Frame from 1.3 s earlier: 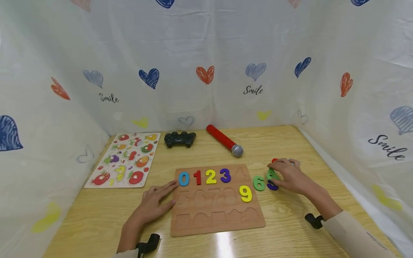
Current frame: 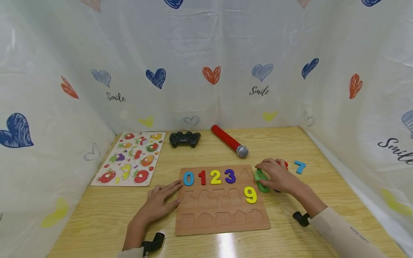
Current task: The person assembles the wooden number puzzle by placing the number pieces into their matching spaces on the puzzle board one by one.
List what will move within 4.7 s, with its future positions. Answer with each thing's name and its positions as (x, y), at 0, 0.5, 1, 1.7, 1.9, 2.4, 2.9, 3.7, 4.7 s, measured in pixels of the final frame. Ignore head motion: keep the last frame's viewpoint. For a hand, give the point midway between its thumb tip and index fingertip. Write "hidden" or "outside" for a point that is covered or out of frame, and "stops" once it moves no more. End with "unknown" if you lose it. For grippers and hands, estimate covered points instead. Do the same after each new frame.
green number 4 piece: (261, 175) (255, 175) (250, 174) (246, 174) stops
right hand: (257, 176) (250, 176) (245, 175) (242, 175) (242, 175) (245, 172) (257, 175) (269, 180) (276, 184)

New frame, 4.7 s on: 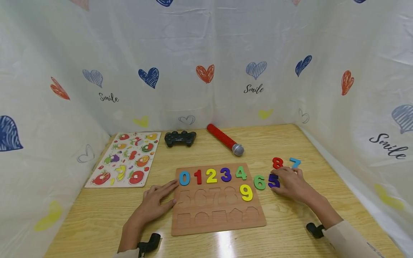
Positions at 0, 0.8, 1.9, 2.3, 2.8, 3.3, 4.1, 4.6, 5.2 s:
purple number 5 piece: (274, 181) (272, 180) (266, 179) (263, 179) (259, 180) (254, 181) (248, 183) (244, 183) (240, 184)
right hand: (271, 182) (270, 182) (264, 181) (261, 182) (256, 183) (251, 185) (244, 185) (241, 187) (236, 188)

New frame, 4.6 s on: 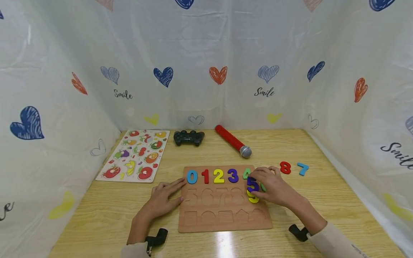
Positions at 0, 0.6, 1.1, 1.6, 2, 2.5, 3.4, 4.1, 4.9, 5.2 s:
purple number 5 piece: (252, 185) (248, 186) (244, 187) (240, 188) (236, 189) (231, 191) (222, 194) (213, 195) (199, 196) (195, 197)
right hand: (249, 188) (244, 189) (239, 190) (235, 191) (231, 191) (226, 193) (216, 197) (207, 198) (193, 199) (188, 200)

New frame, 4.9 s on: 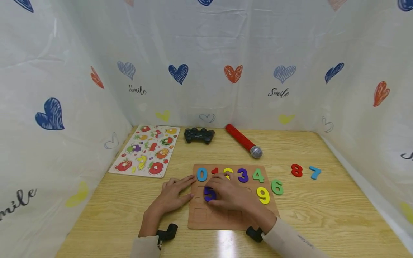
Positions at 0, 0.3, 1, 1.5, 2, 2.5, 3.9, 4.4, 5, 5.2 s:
right hand: (204, 197) (198, 197) (195, 198) (200, 195) (220, 192) (240, 188) (269, 186) (274, 187) stops

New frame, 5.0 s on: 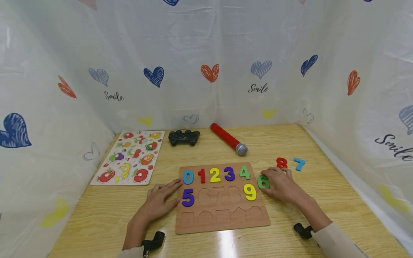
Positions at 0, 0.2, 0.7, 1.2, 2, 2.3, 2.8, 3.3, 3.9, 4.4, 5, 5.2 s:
green number 6 piece: (263, 182) (264, 181) (259, 181) (252, 184) (241, 187) (237, 188) (230, 189) (222, 191) (215, 193) (210, 195) (204, 195) (203, 196)
right hand: (261, 184) (261, 183) (256, 184) (248, 187) (238, 190) (233, 190) (225, 192) (218, 195) (210, 196) (205, 199) (198, 199) (198, 200)

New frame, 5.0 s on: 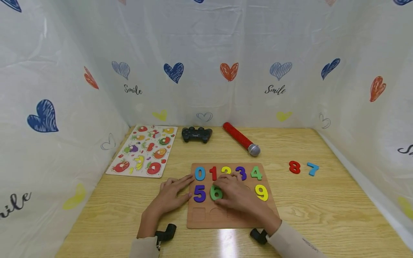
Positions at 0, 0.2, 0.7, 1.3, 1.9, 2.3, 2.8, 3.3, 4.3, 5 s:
right hand: (211, 196) (210, 197) (218, 193) (240, 186) (263, 182) (275, 181) (289, 177) (301, 174) (314, 169) (312, 171)

